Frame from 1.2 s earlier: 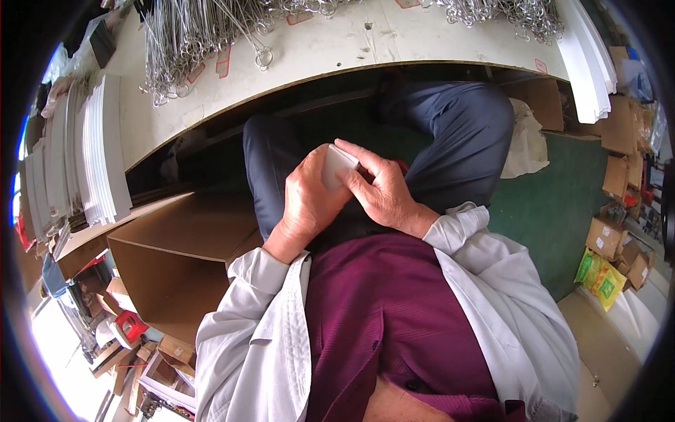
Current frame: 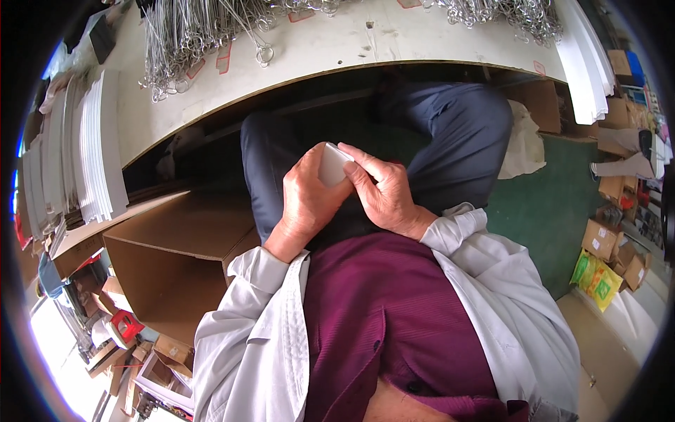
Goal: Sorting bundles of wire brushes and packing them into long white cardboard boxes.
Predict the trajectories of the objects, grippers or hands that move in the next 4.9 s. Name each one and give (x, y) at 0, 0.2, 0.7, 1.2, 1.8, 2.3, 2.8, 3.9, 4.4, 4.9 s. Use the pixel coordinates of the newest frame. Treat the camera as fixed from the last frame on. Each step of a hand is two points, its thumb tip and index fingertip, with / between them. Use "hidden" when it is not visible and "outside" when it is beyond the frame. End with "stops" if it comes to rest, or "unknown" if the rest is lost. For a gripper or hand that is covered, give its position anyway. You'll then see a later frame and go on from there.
long white cardboard box: (334, 165) (330, 166) (311, 166) (131, 147) (133, 126) stops
bunch of black-bristled wire brushes: (232, 13) (232, 13) (232, 13) (226, 6) outside (223, 22) (219, 48) outside (483, 11) (523, 38)
left hand: (351, 171)/(331, 147) (347, 172)/(329, 149) (310, 199)/(283, 167) (134, 111)/(120, 134) (223, 77)/(212, 74) (260, 88)/(273, 83) (266, 114)/(272, 119) (288, 133)/(299, 147) (358, 98)/(357, 109) (407, 2)/outside
right hand: (346, 167)/(341, 146) (343, 170)/(337, 149) (354, 115)/(346, 98) (260, 67)/(275, 48) (274, 55)/(287, 53) (276, 68)/(279, 80) (250, 80)/(248, 88) (287, 35)/(267, 49) (472, 39)/(440, 40) (504, 65)/(480, 64)

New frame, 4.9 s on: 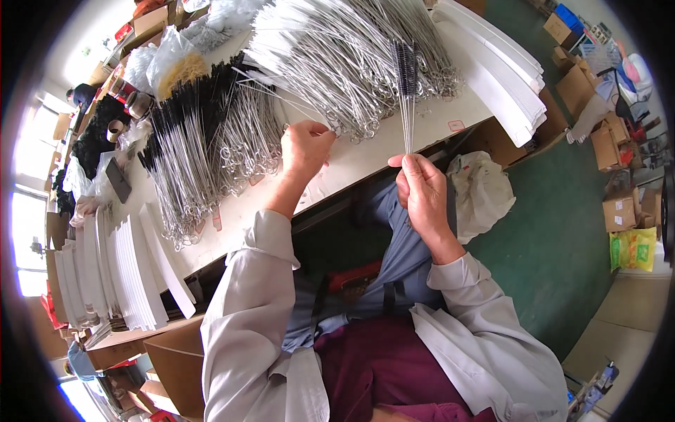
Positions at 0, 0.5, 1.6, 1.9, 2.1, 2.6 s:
bunch of black-bristled wire brushes: (408, 127) (398, 117) (311, 83) (251, 188) (248, 196) (274, 214)
bunch of white-bristled wire brushes: (290, 102) (287, 102) (185, 199) (229, 215) (240, 236) (250, 237)
left hand: (330, 132)/(325, 130) (324, 141)/(320, 142) (89, 125)/(108, 124) (150, 153)/(163, 160) (172, 173)/(181, 181) (192, 189)/(196, 195)
right hand: (409, 156)/(392, 166) (400, 149)/(384, 163) (305, 87)/(302, 106) (246, 183)/(248, 208) (268, 206)/(272, 229) (300, 233)/(298, 247)

